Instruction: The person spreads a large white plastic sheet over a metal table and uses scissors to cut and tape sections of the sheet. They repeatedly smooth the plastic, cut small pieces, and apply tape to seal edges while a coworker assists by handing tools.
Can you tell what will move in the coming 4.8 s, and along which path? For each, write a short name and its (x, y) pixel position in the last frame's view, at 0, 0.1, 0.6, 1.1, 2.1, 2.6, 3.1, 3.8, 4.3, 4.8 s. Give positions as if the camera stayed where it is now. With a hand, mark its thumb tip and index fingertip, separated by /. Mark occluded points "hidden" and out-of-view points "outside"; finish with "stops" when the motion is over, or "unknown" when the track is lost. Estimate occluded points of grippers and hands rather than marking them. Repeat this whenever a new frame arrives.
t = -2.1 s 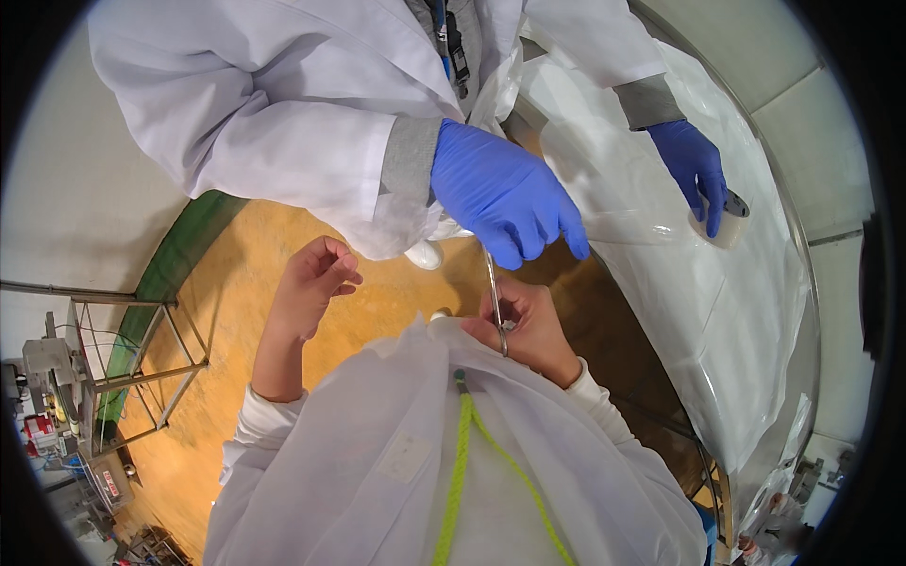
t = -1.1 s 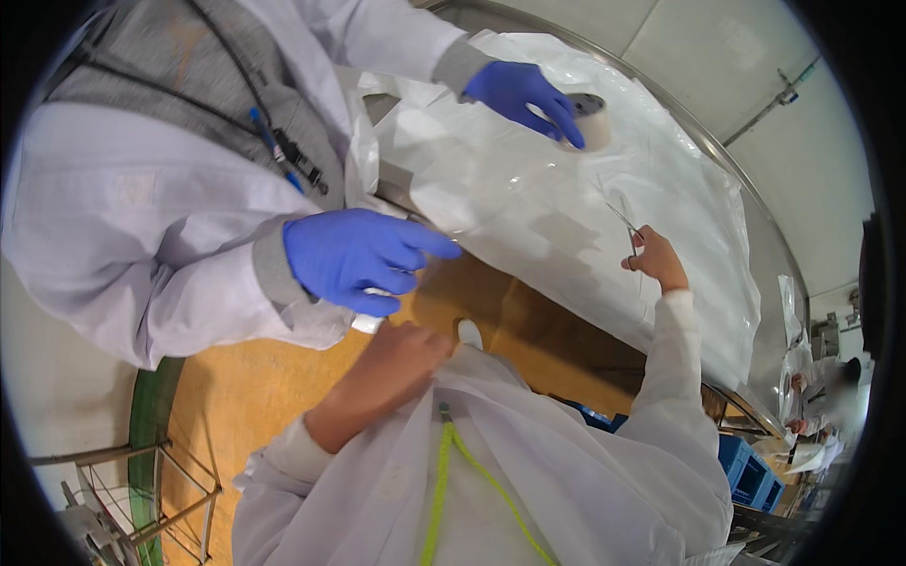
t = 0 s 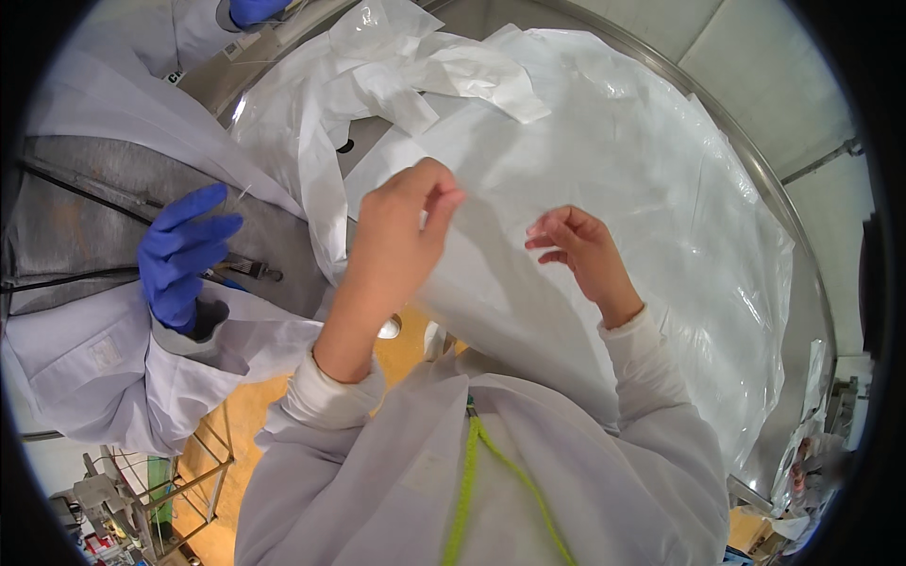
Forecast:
strip of clear tape: (493, 212) (477, 187) (437, 184) (446, 153) (468, 139) (439, 179) (413, 200) (410, 205) stops
left hand: (456, 193)/(443, 193) (429, 178)/(419, 182) (398, 198)/(392, 201) (399, 178)/(393, 176) (438, 180)/(436, 175) (411, 218)/(403, 218) (392, 232)/(384, 230) stops
right hand: (550, 221)/(539, 227) (539, 192)/(527, 197) (487, 170)/(492, 174) (499, 129)/(502, 131) (515, 97)/(520, 96) (472, 154)/(472, 152) (446, 175)/(446, 175) stops

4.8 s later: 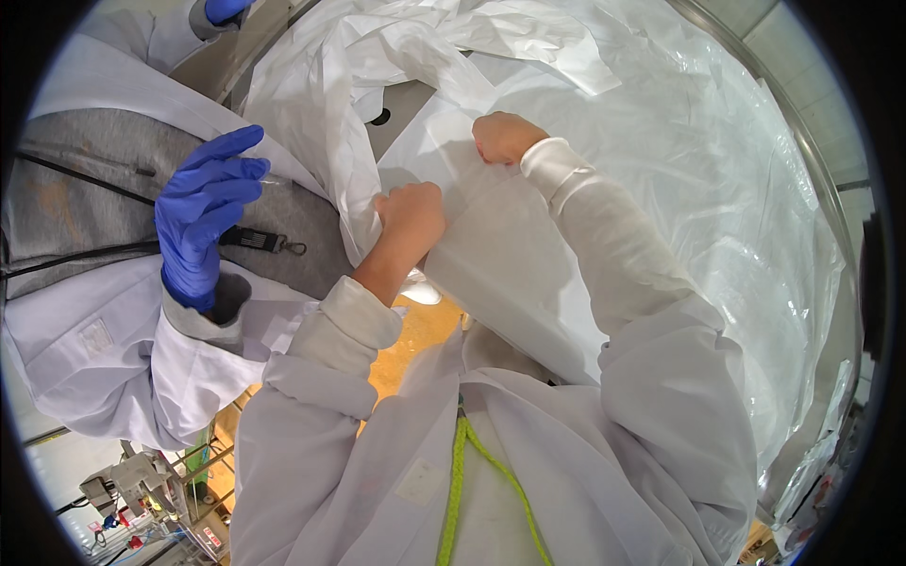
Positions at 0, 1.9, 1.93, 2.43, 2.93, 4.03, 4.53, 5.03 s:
metal scissors: hidden hidden hidden (693, 346) (613, 299) (284, 193) (297, 191) (319, 194)
strip of clear tape: hidden hidden hidden hidden hidden (248, 240) (262, 248) (272, 272)
left hand: (434, 222)/(428, 214) (273, 206)/(258, 198) (268, 208)/(258, 198) (263, 238)/(263, 230) (276, 267)/(276, 268) (249, 299)/(253, 300) (256, 299)/(261, 298) (265, 303)/(270, 306)
right hand: (495, 152)/(493, 151) (655, 296)/(671, 284) (663, 321)/(680, 310) (701, 364)/(703, 356) (626, 328)/(615, 300) (359, 174)/(326, 188) (377, 211)/(327, 182) (400, 206)/(347, 186)

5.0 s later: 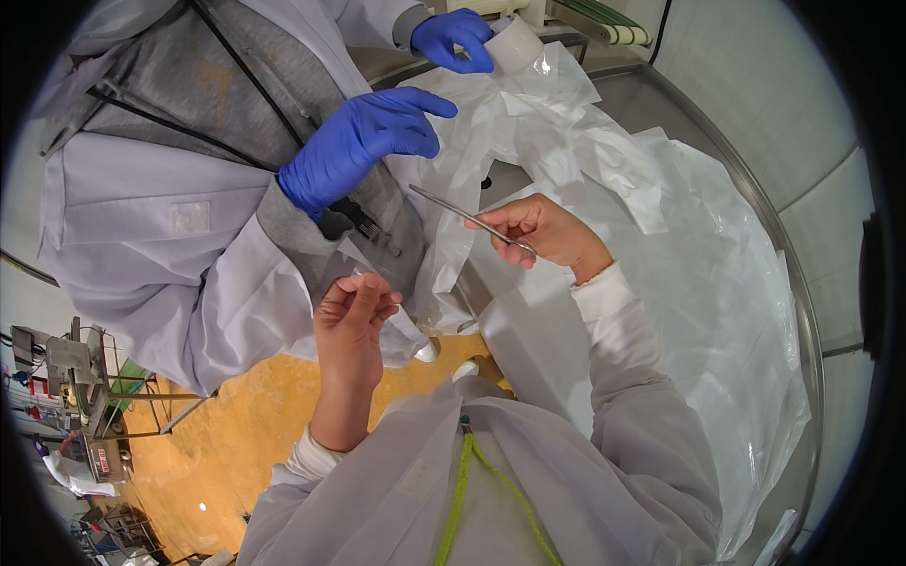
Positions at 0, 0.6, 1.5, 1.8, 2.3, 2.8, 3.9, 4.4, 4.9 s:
metal scissors: (476, 222) (559, 260) (629, 408) stops
strip of clear tape: (389, 258) (405, 307) (556, 370) (549, 340) (581, 263) (572, 277) (569, 276) (570, 276) hidden
left hand: (368, 279)/(370, 283) (388, 317)/(387, 318) (531, 364)/(533, 358) (527, 328)/(527, 321) (562, 253)/(550, 254) (550, 270)/(535, 269) (548, 271)/(535, 261) (548, 273)/(534, 253) (553, 322)/(563, 273)
right hand: (505, 260)/(470, 226) (566, 307)/(554, 269) (570, 403)/(584, 365) (572, 353)/(571, 345) (604, 273)/(606, 276) (599, 282)/(603, 288) (598, 281)/(600, 279) (607, 278)/(612, 274) (578, 316)/(605, 294)

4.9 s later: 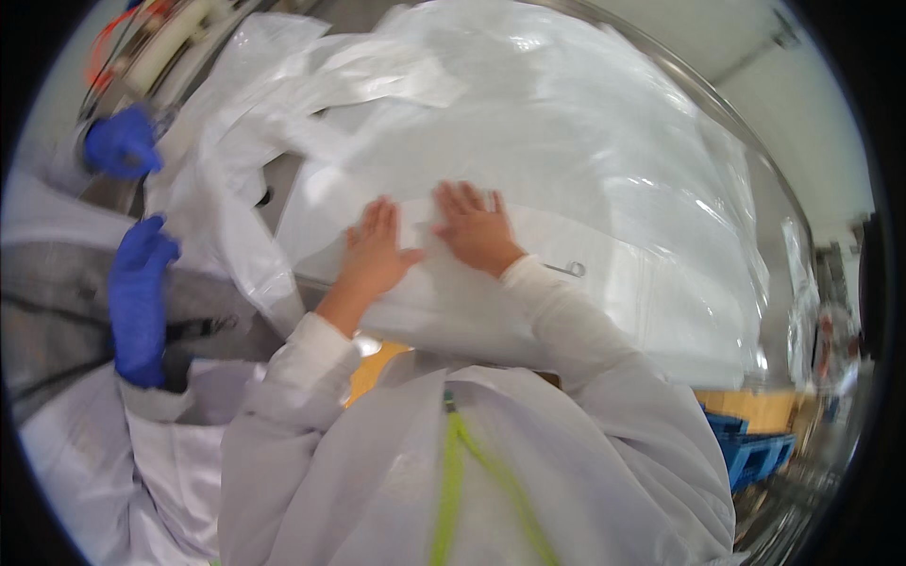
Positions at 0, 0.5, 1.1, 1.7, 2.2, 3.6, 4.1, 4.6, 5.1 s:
left hand: (416, 254)/(389, 207) (395, 253)/(363, 212) (377, 253)/(352, 210) (353, 255)/(333, 209) (350, 259)/(330, 209) (226, 279)/(191, 280) (191, 280)/(182, 271) (209, 379)/(197, 383) (307, 448)/(298, 453)
right hand: (432, 231)/(439, 191) (547, 232)/(557, 211) (712, 322)/(720, 328) (740, 323)/(747, 342) (737, 330)/(742, 341) (185, 134)/(150, 119) (179, 157)/(162, 114) (179, 163)/(162, 140) (177, 190)/(151, 169)

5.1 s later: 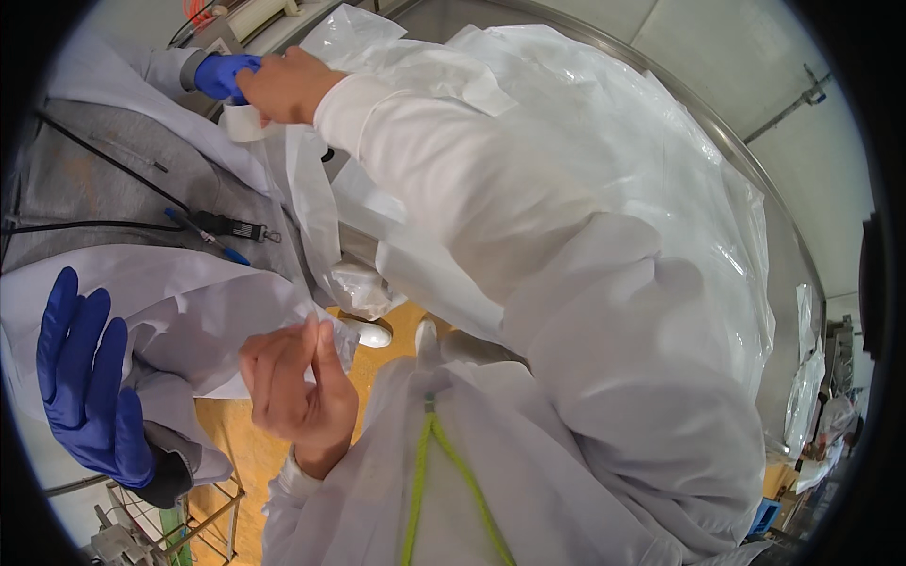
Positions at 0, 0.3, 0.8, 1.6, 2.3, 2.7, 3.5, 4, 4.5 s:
metal scissors: (568, 267) (568, 267) (560, 257) (452, 334) (362, 355) (331, 346) (317, 357) (328, 337) (465, 203)
strip of clear tape: hidden hidden hidden hidden (295, 439) (310, 406) (297, 402) (294, 407) (444, 377)
left hand: (328, 326)/(320, 323) (329, 385)/(325, 381) (353, 417)/(349, 413) (313, 449)/(313, 446) (294, 494)/(296, 498) (322, 464)/(321, 467) (318, 454)/(311, 455) (304, 453)/(293, 454) (359, 427)/(359, 418)
right hand: (274, 106)/(257, 82) (558, 194)/(563, 170) (566, 276)/(567, 267) (473, 341)/(438, 329) (438, 359)/(362, 360) (396, 340)/(366, 343) (394, 349)/(366, 359) (390, 342)/(376, 337) (482, 232)/(477, 207)

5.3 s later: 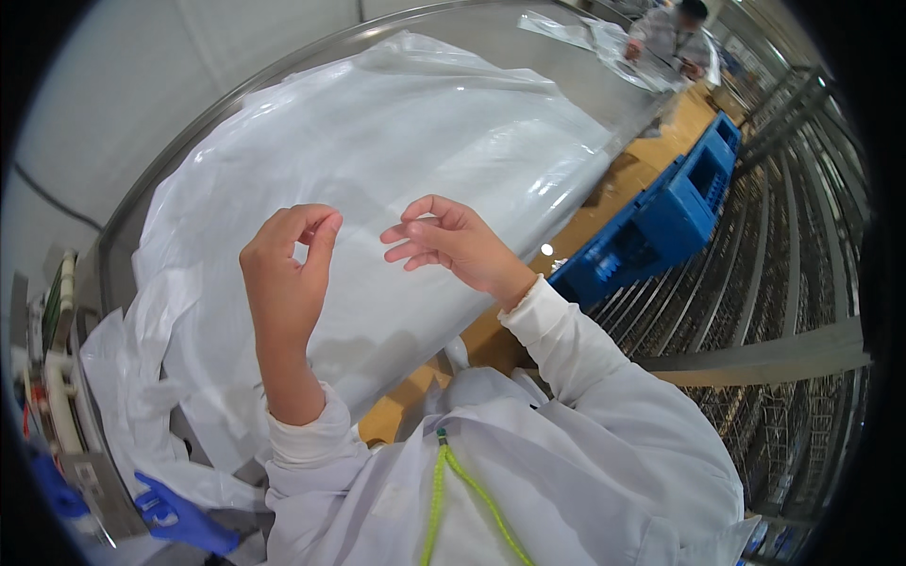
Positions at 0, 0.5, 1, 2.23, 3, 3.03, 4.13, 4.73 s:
strip of clear tape: (365, 226) (535, 99) (579, 129) (575, 148) (575, 148) (575, 148) hidden hidden
left hand: (335, 216)/(331, 214) (510, 94)/(513, 90) (555, 109)/(561, 88) (559, 131)/(549, 102) (558, 133)/(549, 103) (558, 134)/(549, 104) (513, 172)/(514, 158) (356, 409)/(347, 401)
right hand: (423, 219)/(402, 219) (559, 114)/(556, 117) (597, 135)/(598, 138) (594, 166)/(601, 160) (596, 165)/(604, 162) (596, 165)/(603, 162) (570, 150)/(564, 138) (421, 185)/(412, 171)

